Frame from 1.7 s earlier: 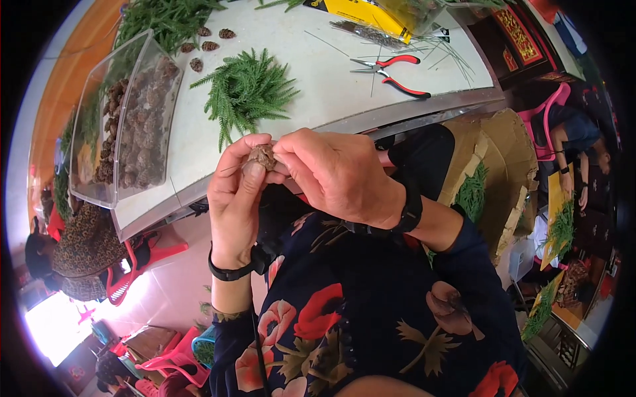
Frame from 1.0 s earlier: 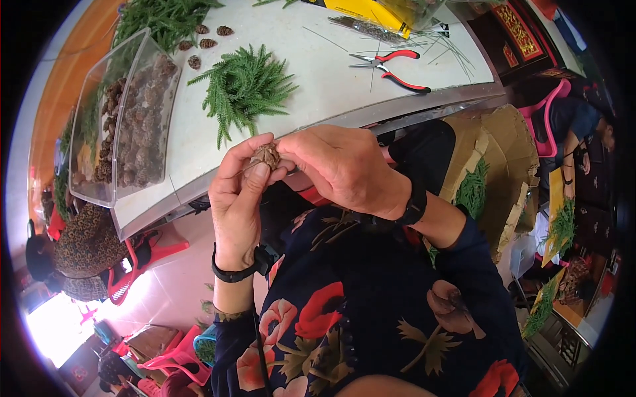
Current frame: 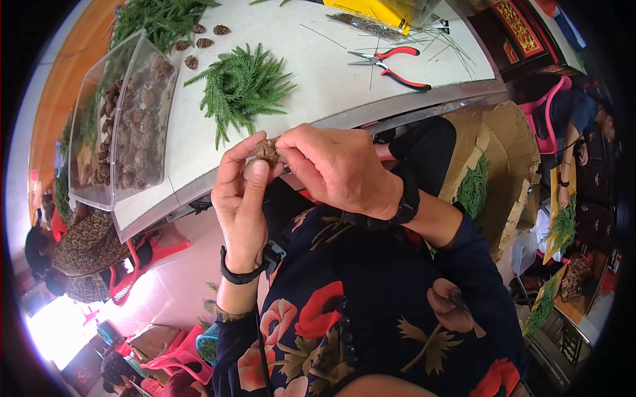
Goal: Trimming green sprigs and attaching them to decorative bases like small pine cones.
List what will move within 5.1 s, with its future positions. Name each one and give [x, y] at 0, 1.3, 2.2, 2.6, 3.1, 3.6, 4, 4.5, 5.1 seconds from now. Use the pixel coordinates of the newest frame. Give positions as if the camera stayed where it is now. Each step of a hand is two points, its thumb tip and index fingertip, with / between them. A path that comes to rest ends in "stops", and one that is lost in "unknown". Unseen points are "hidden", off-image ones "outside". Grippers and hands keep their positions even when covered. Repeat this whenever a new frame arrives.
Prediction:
small brown pine cone: [265, 152] [259, 165] [267, 158] [272, 160] [273, 158] [274, 161] [274, 161] [279, 159] [278, 82]
thin floral wire: hidden [247, 149] [247, 153] [251, 158] [286, 150] [288, 156] hidden hidden hidden
left hand: [260, 160]/[257, 135] [232, 156]/[259, 147] [257, 161]/[264, 137] [260, 161]/[272, 139] [272, 169]/[272, 137] [281, 172]/[272, 140] [279, 168]/[275, 140] [267, 166]/[278, 141] [280, 96]/[287, 97]
right hand: [289, 151]/[290, 148] [288, 164]/[288, 157] [307, 149]/[287, 144] [306, 146]/[287, 143] [304, 149]/[294, 144] [302, 154]/[299, 149] [303, 155]/[300, 150] [305, 155]/[302, 148] [297, 84]/[297, 82]

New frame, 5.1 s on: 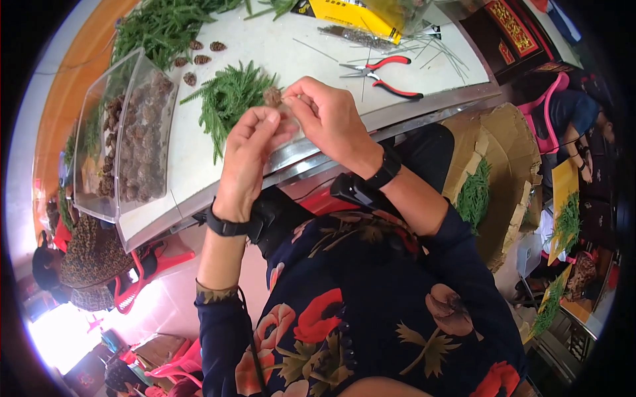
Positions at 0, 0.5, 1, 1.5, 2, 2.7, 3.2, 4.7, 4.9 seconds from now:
small brown pine cone: [272, 98] [280, 127] [270, 145] [272, 152] [266, 166] [268, 177] [278, 178] [282, 179] [276, 183]
thin floral wire: hidden [292, 126] [283, 145] [282, 147] [275, 161] [257, 169] [263, 167] [274, 157] [268, 157]
left hand: [274, 112]/[282, 112] [279, 136]/[273, 115] [277, 156]/[266, 132] [271, 158]/[264, 137] [245, 158]/[259, 145] [243, 175]/[262, 164] [256, 173]/[278, 159] [267, 163]/[283, 158] [261, 168]/[277, 164]
right hand: [290, 100]/[291, 97] [299, 130]/[298, 132] [296, 143]/[298, 141] [296, 149]/[298, 147] [289, 161]/[291, 159] [297, 163]/[295, 163] [299, 164]/[296, 166] [304, 155]/[303, 160] [304, 162]/[305, 163]

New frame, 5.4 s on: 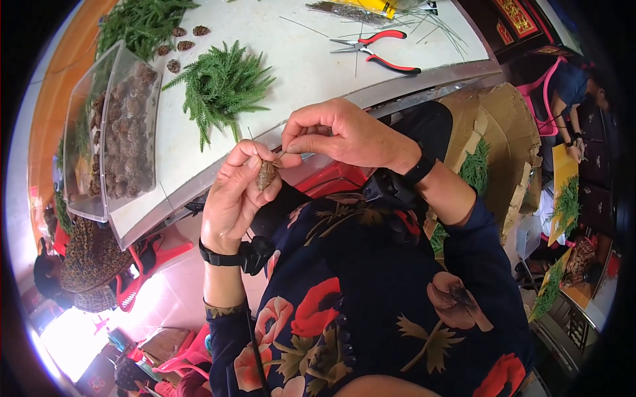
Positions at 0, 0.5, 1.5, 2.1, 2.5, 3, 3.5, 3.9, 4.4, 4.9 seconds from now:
small brown pine cone: [265, 175] [277, 171] [280, 161] [288, 152] [291, 148] [291, 136] [282, 154] [280, 155] [309, 67] [329, 61]
thin floral wire: [256, 148] [286, 150] [285, 136] [293, 135] [291, 137] [301, 119] [301, 149] [294, 146] [301, 118] [308, 95]
left hand: [251, 155]/[264, 152] [268, 155]/[285, 148] [278, 148]/[293, 150] [282, 143]/[299, 146] [287, 141]/[302, 144] [293, 135]/[288, 120] [296, 153]/[280, 123] [292, 159]/[261, 127] [197, 152]/[195, 149] [202, 149]/[202, 149]
right hand: [293, 150]/[292, 150] [295, 138]/[295, 135] [289, 142]/[287, 144] [307, 139]/[300, 135] [307, 136]/[296, 131] [312, 126]/[305, 113] [316, 142]/[305, 139] [300, 145]/[299, 136] [324, 67]/[324, 69] [341, 58]/[339, 61]

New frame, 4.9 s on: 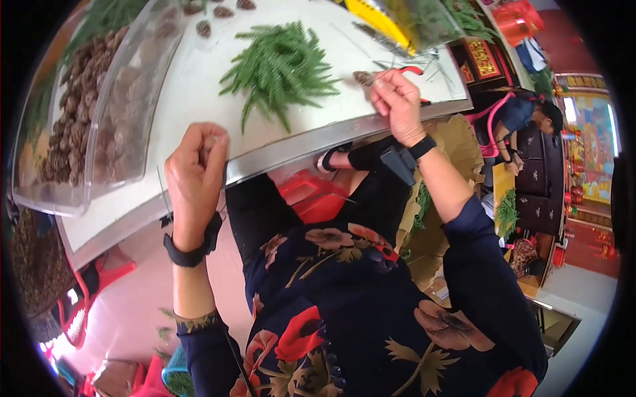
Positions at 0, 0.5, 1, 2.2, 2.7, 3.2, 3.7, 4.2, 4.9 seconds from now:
small brown pine cone: [364, 78] [338, 86] [331, 89] [346, 91] [354, 88] [376, 84] [369, 103] hidden hidden
thin floral wire: [352, 104] [352, 87] [345, 86] [360, 89] [367, 85] hidden hidden hidden hidden
green fir sprig: hidden hidden hidden [276, 30] [307, 29] [355, 47] [355, 55] [352, 71] [346, 67]
left hand: [222, 136]/[219, 136] [197, 147]/[200, 144] [251, 28]/[252, 13] [255, 21]/[250, 6] [290, 27]/[280, 17] [346, 43]/[339, 34] [348, 51]/[342, 40] [341, 56]/[337, 51] [333, 53]/[330, 53]
right hand: [378, 79]/[373, 81] [356, 89]/[352, 92] [347, 94]/[346, 92] [362, 95]/[359, 91] [369, 90]/[367, 87] [390, 85]/[387, 84] [377, 83]/[372, 84] [389, 90]/[389, 90] [384, 86]/[388, 89]

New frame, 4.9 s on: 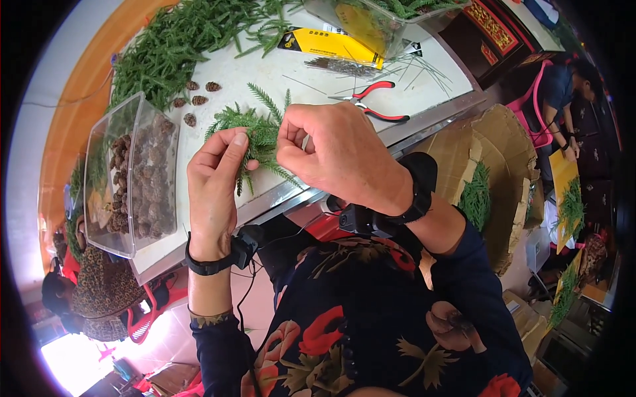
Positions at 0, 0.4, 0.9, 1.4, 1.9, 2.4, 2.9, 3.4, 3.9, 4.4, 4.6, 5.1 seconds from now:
small brown pine cone: hidden hidden [288, 150] [291, 151] [288, 159] [296, 169] [306, 209] [302, 180] [302, 181] [301, 202] [307, 195] hidden
thin floral wire: hidden hidden hidden hidden hidden [289, 147] [296, 150] [302, 153] [305, 155] [304, 157] [304, 157] [318, 163]
green fir sprig: [262, 137] [264, 141] [270, 142] [275, 134] [279, 139] [293, 162] [319, 200] [307, 166] [298, 176] [313, 199] [319, 195] [311, 198]
left hand: [240, 137]/[248, 130] [253, 145]/[261, 138] [265, 149]/[266, 143] [285, 155]/[275, 151] [282, 162]/[277, 150] [286, 162]/[286, 153] [300, 181]/[304, 183] [295, 165]/[296, 159] [293, 161]/[298, 155] [300, 174]/[304, 173] [295, 177]/[302, 168] [305, 174]/[311, 167]
right hand: [288, 145]/[296, 145] [280, 154]/[286, 144] [294, 156]/[295, 135] [307, 159]/[311, 118] [296, 142]/[299, 133] [307, 148]/[301, 145] [314, 162]/[305, 164] [317, 164]/[308, 150] [316, 160]/[312, 152] [316, 174]/[312, 165] [316, 162]/[318, 152] [324, 164]/[328, 153]

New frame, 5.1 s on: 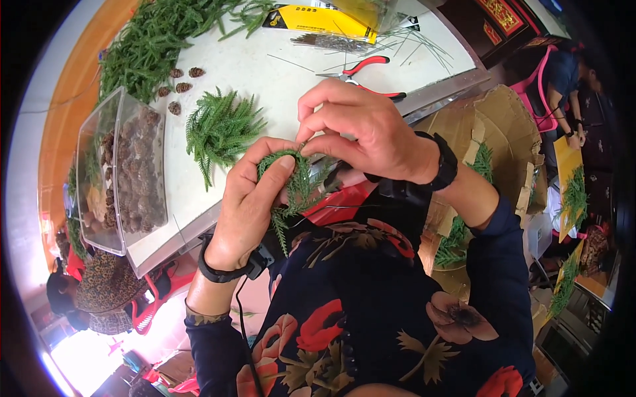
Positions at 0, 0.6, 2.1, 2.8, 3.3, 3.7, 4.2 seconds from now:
thin floral wire: [301, 147] hidden [272, 141] hidden hidden hidden hidden
green fir sprig: [296, 185] [295, 178] [273, 183] [277, 213] [273, 217] [264, 172] [275, 202]
red and black needle-nose pliers: [350, 76] [350, 76] [343, 73] [318, 139] [316, 147] [309, 149] [315, 138]
left hand: [289, 159]/[296, 151] [292, 161]/[291, 154] [259, 148]/[269, 148] [271, 171]/[285, 186] [268, 174]/[284, 189] [269, 159]/[265, 154] [263, 165]/[271, 154]
right hand: [308, 148]/[312, 136] [301, 155]/[307, 144] [362, 94]/[352, 76] [341, 135]/[308, 117] [335, 140]/[316, 126] [333, 182]/[330, 157] [335, 140]/[319, 116]

